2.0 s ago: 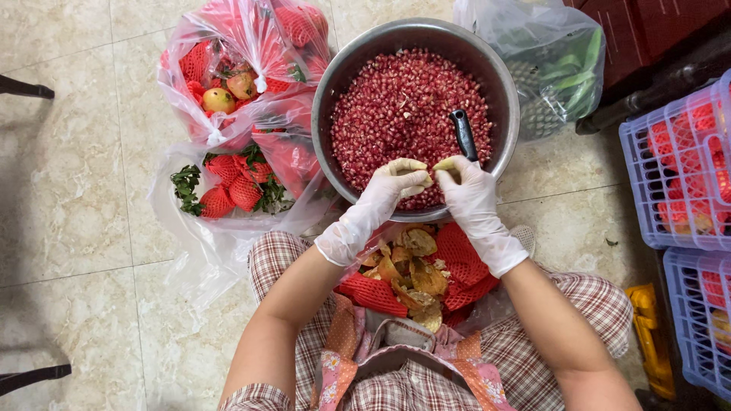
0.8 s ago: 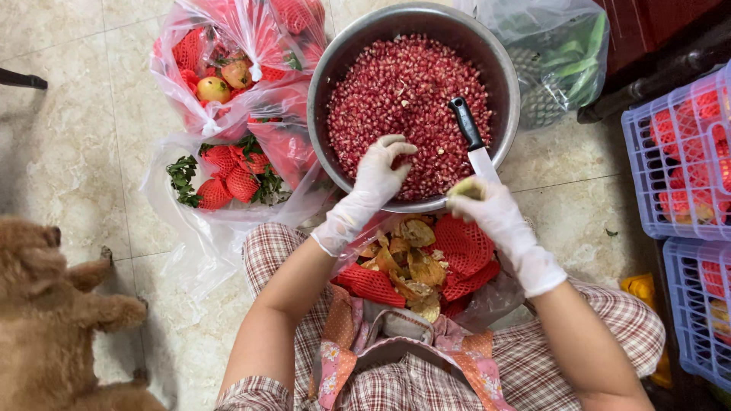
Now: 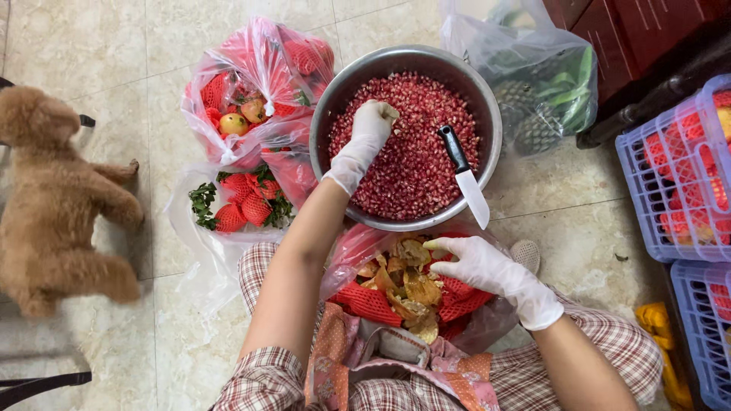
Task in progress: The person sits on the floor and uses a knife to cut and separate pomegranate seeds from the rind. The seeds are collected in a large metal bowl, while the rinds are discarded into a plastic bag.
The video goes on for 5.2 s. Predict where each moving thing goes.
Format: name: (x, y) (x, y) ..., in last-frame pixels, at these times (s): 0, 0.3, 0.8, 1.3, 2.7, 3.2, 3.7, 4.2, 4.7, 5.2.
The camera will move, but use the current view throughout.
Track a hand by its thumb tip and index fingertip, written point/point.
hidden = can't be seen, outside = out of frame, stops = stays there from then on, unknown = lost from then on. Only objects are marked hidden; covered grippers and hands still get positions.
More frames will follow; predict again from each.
red-yellow pomegranate: hidden hidden hidden hidden hidden hidden hidden hidden outside (649, 251)
red foam fruit net: hidden hidden hidden hidden hidden hidden hidden hidden outside (668, 227)
left hand: (391, 116)/(395, 115) (400, 116)/(394, 117) (403, 125)/(402, 124) (404, 130)/(408, 130) (520, 258)/(532, 229) (530, 239)/(535, 221) (531, 237)/(537, 222) (538, 245)/(545, 230) (566, 257)/(578, 229) (646, 282)/(624, 203)
right hand: (433, 271)/(427, 245) (433, 266)/(428, 240) (433, 267)/(427, 242) (438, 249)/(432, 230) outside (670, 214)/(699, 186) (685, 191)/(725, 183) (673, 233)/(690, 239) outside (710, 213)/(630, 213)

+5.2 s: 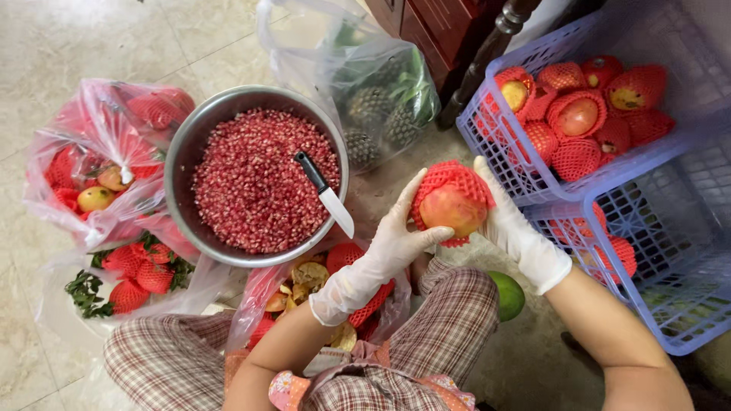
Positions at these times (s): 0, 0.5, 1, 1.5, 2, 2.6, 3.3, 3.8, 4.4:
black-handled kitchen knife: (326, 193) (326, 193) (326, 193) (326, 193) (325, 192) (308, 185) (308, 245) (313, 247) (315, 234)
red-yellow pomegranate: (452, 207) (370, 241) (256, 281) (197, 230) (218, 205) (211, 205) (241, 213) (237, 208) (249, 217)
red foam fruit net: (455, 183) (388, 221) (300, 261) (355, 250) (325, 279) stops
left hand: (448, 235)/(421, 172) (383, 269)/(338, 205) (222, 275)/(259, 255) (158, 232)/(195, 213) (185, 203)/(214, 193) (180, 211)/(206, 188) (253, 234)/(233, 188) (255, 227)/(221, 184) (224, 205)/(262, 204)
right hand: (483, 161)/(440, 177) (401, 201)/(393, 200) (308, 250)/(306, 240) (347, 264)/(341, 257) (322, 203)/(291, 201) (267, 204)/(253, 184) (274, 223)/(274, 211) (257, 224)/(262, 202) (275, 237)/(268, 203)

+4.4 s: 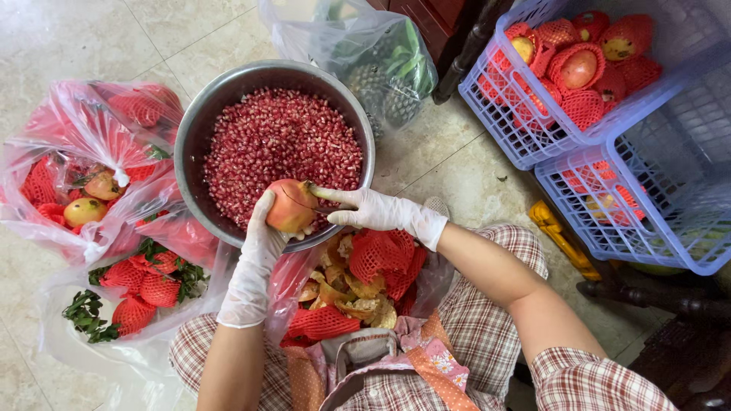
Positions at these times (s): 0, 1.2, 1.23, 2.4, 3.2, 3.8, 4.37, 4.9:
black-handled kitchen knife: (360, 213) (344, 218) (342, 220) (364, 223) (370, 210) (365, 196) (361, 220) (368, 215)
red-yellow pomegranate: (290, 205) (284, 200) (282, 201) (294, 214) (284, 211) (234, 205) stops
pomegranate crown cap of rind: hidden hidden hidden (298, 186) (306, 173) (304, 160) (292, 193) (294, 197)
left hand: (266, 195)/(299, 192) (280, 199)/(272, 183) (284, 199)/(271, 182) (279, 197)/(296, 188) (300, 218)/(282, 182) (280, 205)/(241, 175) (304, 201)/(290, 176) (304, 202)/(295, 185)
right hand: (330, 218)/(313, 186) (321, 204)/(307, 181) (322, 207)/(308, 184) (318, 199)/(310, 186) (329, 169)/(334, 194) (334, 151)/(331, 173) (317, 183)/(314, 169) (320, 176)/(314, 167)

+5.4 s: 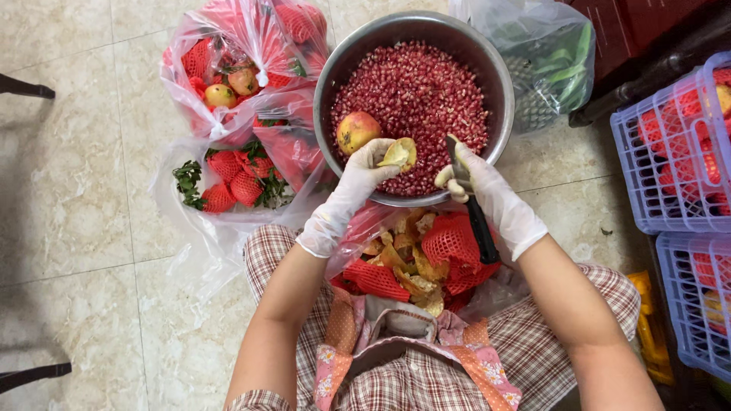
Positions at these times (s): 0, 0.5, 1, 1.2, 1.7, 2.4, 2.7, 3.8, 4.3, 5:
black-handled kitchen knife: (469, 199) (495, 197) (478, 212) (467, 215) (463, 222) (461, 216) (460, 199) (440, 188) (441, 220) (450, 199)
red-yellow pomegranate: (359, 134) (359, 134) (360, 131) (382, 130) (401, 149) (400, 155) (398, 165) (384, 156) (389, 150) (394, 158)
pomegranate crown cap of rind: (399, 155) (433, 293) (431, 284) stops
left hand: (399, 170)/(400, 145) (436, 289)/(447, 255) (386, 149)/(355, 106) (396, 134)/(371, 110) (409, 143)/(404, 120) (399, 136)/(407, 132) (386, 130)/(420, 154) (376, 128)/(404, 131) (392, 147)/(383, 120) (383, 137)/(405, 144)
right hand: (462, 144)/(446, 175) (496, 141)/(472, 141) (472, 162)/(451, 149) (453, 167)/(430, 154) (435, 181)/(430, 150) (431, 191)/(427, 150) (433, 193)/(430, 153) (426, 188)/(429, 141) (418, 184)/(408, 151) (424, 194)/(426, 146)

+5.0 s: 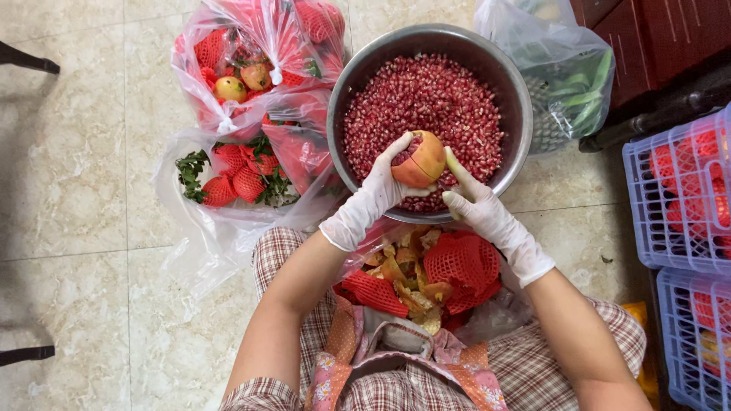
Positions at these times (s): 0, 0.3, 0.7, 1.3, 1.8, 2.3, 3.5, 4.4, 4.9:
black-handled kitchen knife: (468, 205) (483, 228) (463, 230) (467, 196) (465, 229) (470, 224) (458, 197) (456, 203) (452, 205)
red-yellow pomegranate: (418, 159) (419, 139) (421, 151) (417, 163) (422, 144) (423, 151) (421, 152) (427, 151) (427, 143)
left hand: (406, 137)/(425, 146) (405, 130)/(414, 125) (430, 148)/(415, 119) (402, 134)/(429, 155) (422, 147)/(403, 118) (431, 153)/(415, 123) (401, 126)/(419, 133) (409, 131)/(415, 139) (411, 130)/(407, 130)
right hand: (443, 198)/(449, 151) (449, 196)/(452, 156) (441, 189)/(441, 159) (447, 194)/(452, 148) (446, 184)/(434, 158) (441, 190)/(444, 152) (441, 141)/(434, 151) (450, 138)/(432, 153) (425, 162)/(431, 162)

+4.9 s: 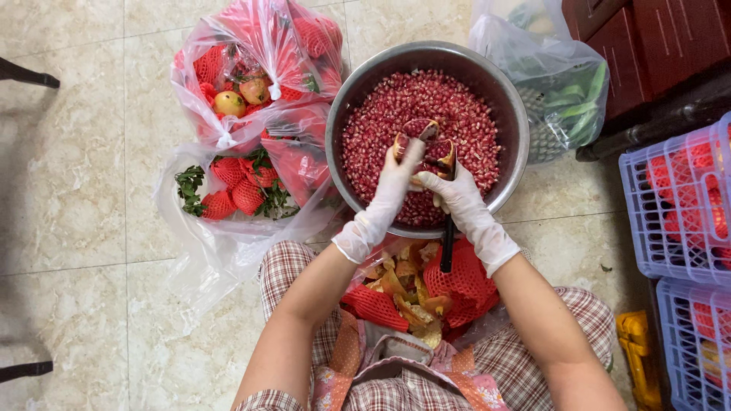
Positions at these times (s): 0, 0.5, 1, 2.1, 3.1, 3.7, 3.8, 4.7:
black-handled kitchen knife: (450, 215) (452, 212) (428, 185) (474, 168) (429, 184) (437, 178) (463, 155) (432, 175)
red-yellow pomegranate: (424, 154) (422, 158) (407, 136) (418, 136) (424, 133) (426, 124) (426, 123) (424, 128)
left hand: (408, 142)/(405, 141) (407, 151)/(409, 150) (401, 130)/(408, 144) (409, 135)/(423, 134) (410, 136)/(425, 133) (411, 143)/(419, 130) (412, 147)/(419, 138) (404, 139)/(408, 132)
right hand: (422, 173)/(429, 173) (439, 164)/(434, 178) (409, 194)/(424, 136) (469, 210)/(486, 172) (429, 205)/(418, 204) (445, 200)/(432, 198) (451, 196)/(438, 193) (444, 193)/(432, 193)

